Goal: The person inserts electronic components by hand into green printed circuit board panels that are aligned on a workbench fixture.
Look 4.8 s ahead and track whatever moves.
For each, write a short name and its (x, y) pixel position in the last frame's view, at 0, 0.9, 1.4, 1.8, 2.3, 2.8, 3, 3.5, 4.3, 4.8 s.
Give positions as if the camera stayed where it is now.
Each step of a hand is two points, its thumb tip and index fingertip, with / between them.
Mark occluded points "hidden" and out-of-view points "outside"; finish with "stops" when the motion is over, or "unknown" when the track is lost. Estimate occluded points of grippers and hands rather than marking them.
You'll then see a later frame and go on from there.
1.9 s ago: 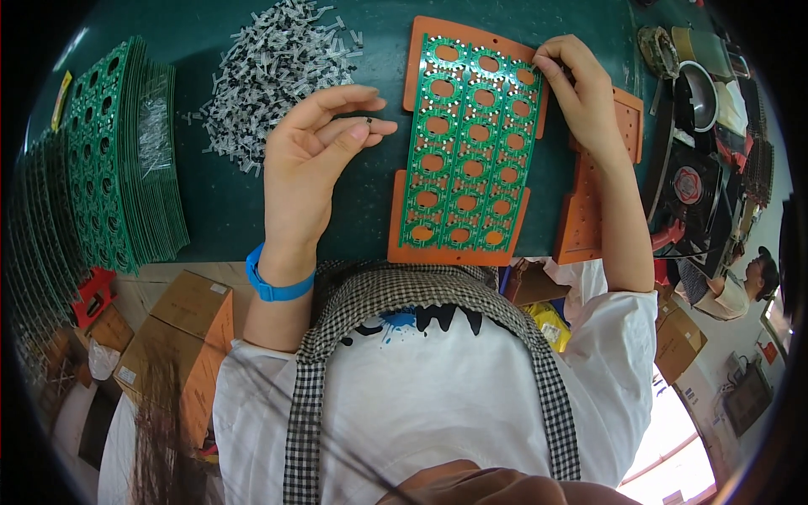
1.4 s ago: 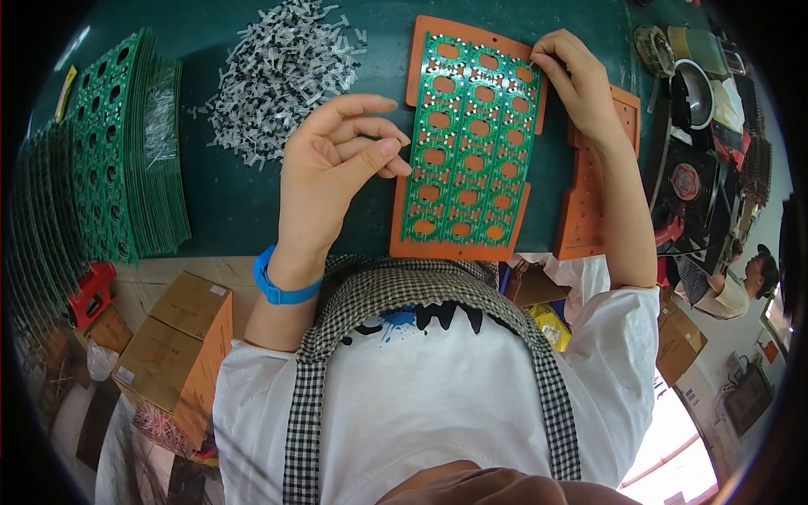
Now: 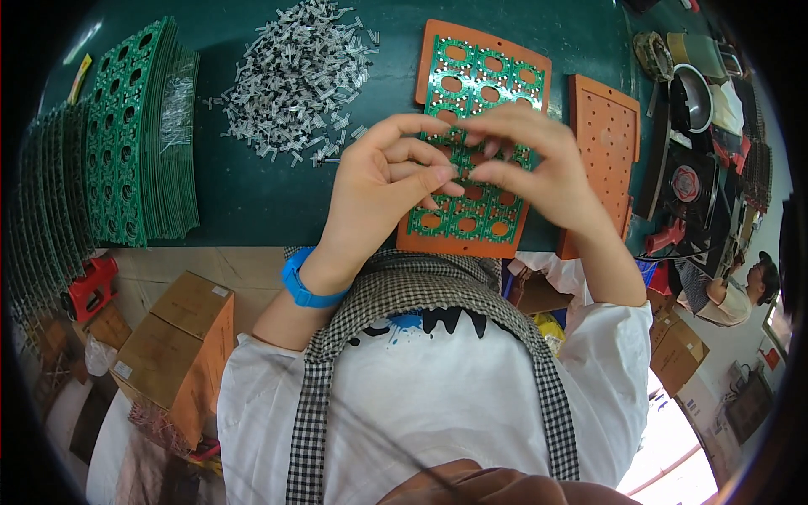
small grey and black component: (460, 174) (510, 122) (529, 91) (528, 92) hidden hidden hidden hidden hidden hidden
small grey and black component: hidden hidden hidden (402, 134) (443, 169) (527, 123) (527, 125) (523, 121) hidden hidden
small grey and black component: hidden hidden hidden hidden hidden hidden hidden hidden (469, 212) (505, 193)
left hand: (444, 165)/(441, 128) (444, 168)/(452, 134) (389, 135)/(400, 99) (398, 134)/(392, 93) (426, 156)/(423, 115) (372, 144)/(359, 121) (358, 142)/(348, 131) (361, 144)/(366, 126) (458, 209)/(468, 178) (463, 218)/(483, 186)
right hand: (477, 168)/(467, 133) (515, 126)/(516, 120) (536, 94)/(541, 89) (536, 95)/(541, 88) (529, 113)/(530, 90) (536, 131)/(537, 123) (535, 129)/(537, 123) (531, 123)/(535, 119) (465, 217)/(471, 196) (505, 195)/(506, 186)

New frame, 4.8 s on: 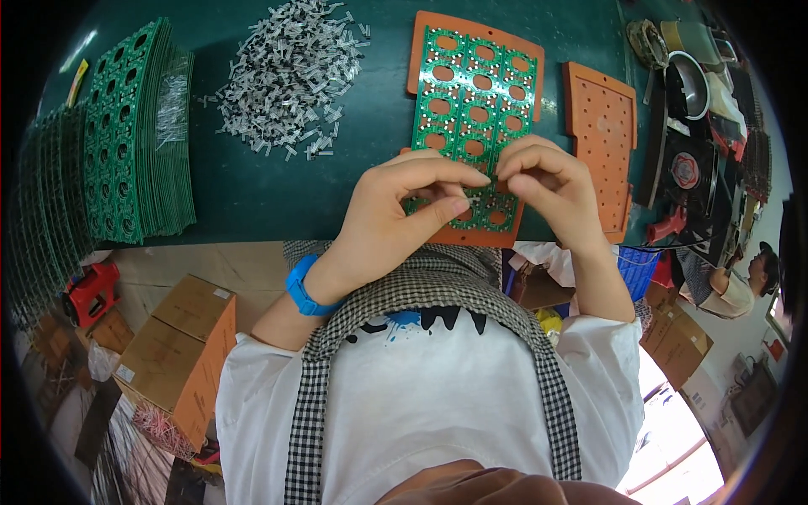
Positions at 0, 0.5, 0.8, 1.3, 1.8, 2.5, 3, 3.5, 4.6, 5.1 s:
small grey and black component: (501, 181) (522, 146) (517, 140) (514, 139) hidden hidden hidden hidden hidden hidden
small grey and black component: hidden hidden hidden (450, 185) (478, 242) (513, 172) (506, 176) hidden hidden hidden
small grey and black component: hidden hidden hidden hidden hidden (325, 136) (344, 136) (426, 188) (496, 200) hidden
left hand: (460, 207)/(478, 174) (453, 197)/(475, 170) (430, 173)/(444, 149) (440, 190)/(444, 150) (468, 239)/(479, 182) (316, 139)/(303, 133) (332, 140)/(328, 132) (419, 192)/(417, 165) (294, 110)/(289, 99) (447, 7)/(443, 2)
right hand: (501, 182)/(502, 173) (526, 151)/(527, 143) (523, 145)/(526, 138) (524, 150)/(525, 140) (480, 251)/(480, 227) (518, 177)/(521, 170) (513, 185)/(516, 169) (433, 197)/(427, 175) (507, 209)/(513, 204) (468, 261)/(465, 261)

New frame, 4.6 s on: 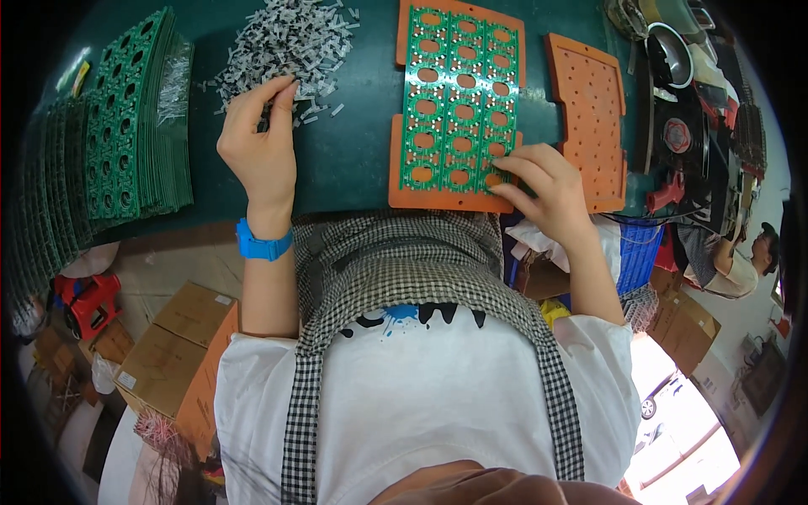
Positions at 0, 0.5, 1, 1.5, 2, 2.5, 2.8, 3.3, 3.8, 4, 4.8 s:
green circuit board panel on orange fixture: (465, 96) (465, 96) (534, 155) (463, 99) stops
left hand: (290, 87)/(285, 77) outside (390, 157)/(392, 146) (385, 122)/(370, 98) (345, 116)/(334, 99) (336, 114)/(327, 101) (334, 119)/(326, 111) (366, 95)/(360, 67) (387, 143)/(382, 98) (327, 125)/(319, 104) (353, 109)/(373, 92)
right hand: (503, 178)/(508, 171) (467, 236)/(465, 237) (628, 127)/(605, 119) (449, 24)/(450, 10) (464, 15)/(468, 14) (457, 15)/(462, 13) (454, 23)/(457, 17) (449, 39)/(447, 27) (429, 89)/(428, 80) (459, 40)/(463, 36) (441, 73)/(434, 46)

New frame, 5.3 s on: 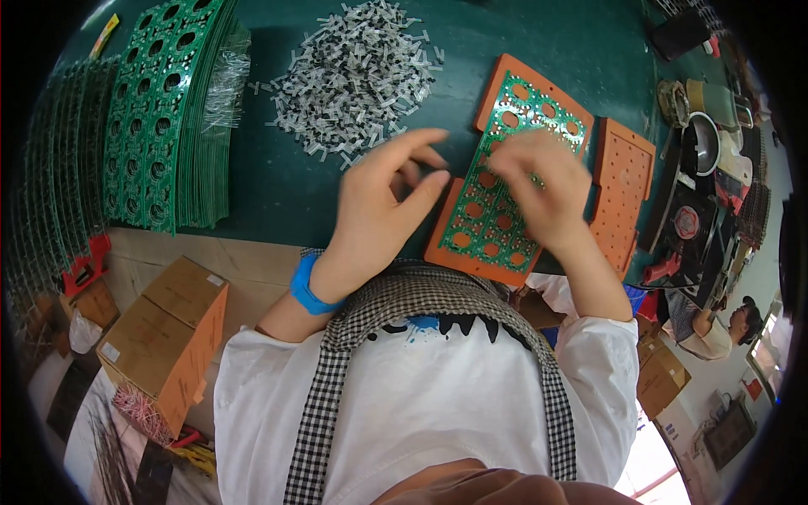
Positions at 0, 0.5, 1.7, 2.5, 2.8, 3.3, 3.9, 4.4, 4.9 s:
small grey and black component: hidden hidden (396, 131) (465, 195) (475, 209) (486, 196) hidden hidden hidden
left hand: (443, 184)/(441, 146) (384, 142)/(383, 135) (395, 139)/(391, 123) (450, 192)/(452, 158) (463, 210)/(470, 177) (421, 183)/(433, 161) (446, 213)/(455, 176) (429, 205)/(446, 192) (439, 212)/(441, 206)
right hand: (491, 167)/(495, 156) (514, 135)/(523, 131) (507, 173)/(511, 167) (484, 201)/(485, 175) (480, 217)/(476, 199) (493, 202)/(499, 195) (489, 216)/(493, 199) (486, 229)/(486, 223) (485, 227)/(488, 221)

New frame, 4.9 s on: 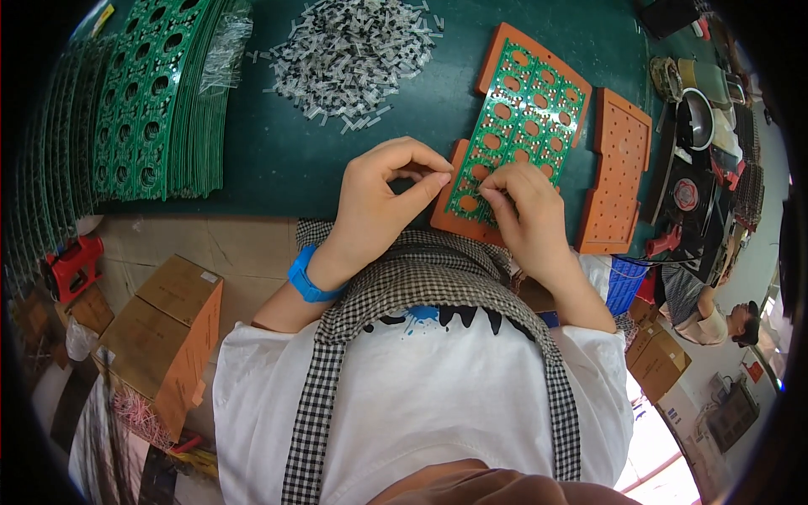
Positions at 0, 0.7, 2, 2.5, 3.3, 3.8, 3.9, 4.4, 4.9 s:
left hand: (443, 176)/(444, 169) (450, 193)/(455, 165) (401, 123)/(398, 109) (474, 201)/(478, 164) (361, 123)/(359, 112) (399, 132)/(403, 121) (418, 144)/(424, 136) (487, 197)/(489, 159) (355, 118)/(347, 114)
right hand: (489, 194)/(493, 187) (481, 204)/(482, 188) (511, 201)/(518, 195) (500, 216)/(507, 199) (523, 175)/(532, 171) (516, 171)/(525, 168) (514, 175)/(523, 171) (495, 214)/(502, 197) (530, 145)/(537, 140)

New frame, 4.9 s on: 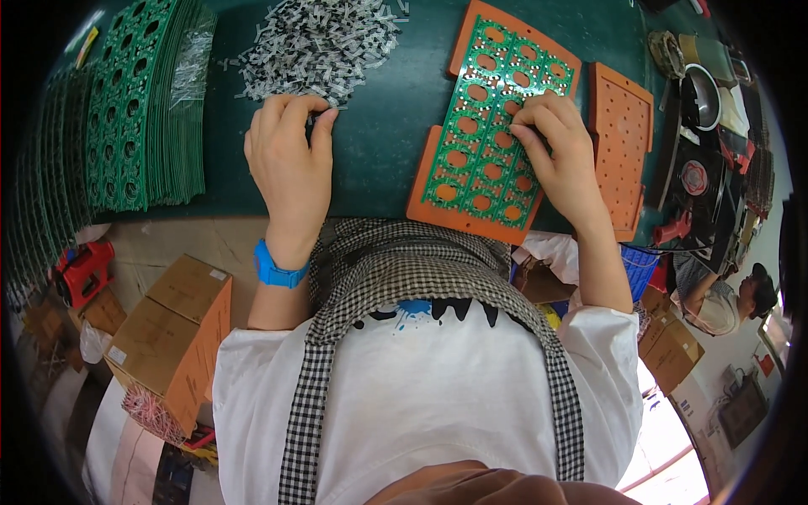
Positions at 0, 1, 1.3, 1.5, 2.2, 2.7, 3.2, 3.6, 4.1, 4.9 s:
left hand: (331, 113)/(322, 110) (444, 153)/(459, 143) (376, 128)/(400, 87) (375, 122)/(381, 74) (414, 139)/(400, 70) (463, 162)/(462, 89) (351, 113)/(344, 101) (350, 108)/(344, 98) (346, 114)/(343, 104) (430, 129)/(422, 89)
right hand: (518, 128)/(524, 122) (459, 173)/(463, 152) (543, 104)/(544, 100) (532, 100)/(539, 98) (521, 113)/(526, 98) (477, 159)/(479, 144) (541, 70)/(534, 51) (536, 70)/(535, 55) (549, 86)/(540, 70) (521, 109)/(519, 86)

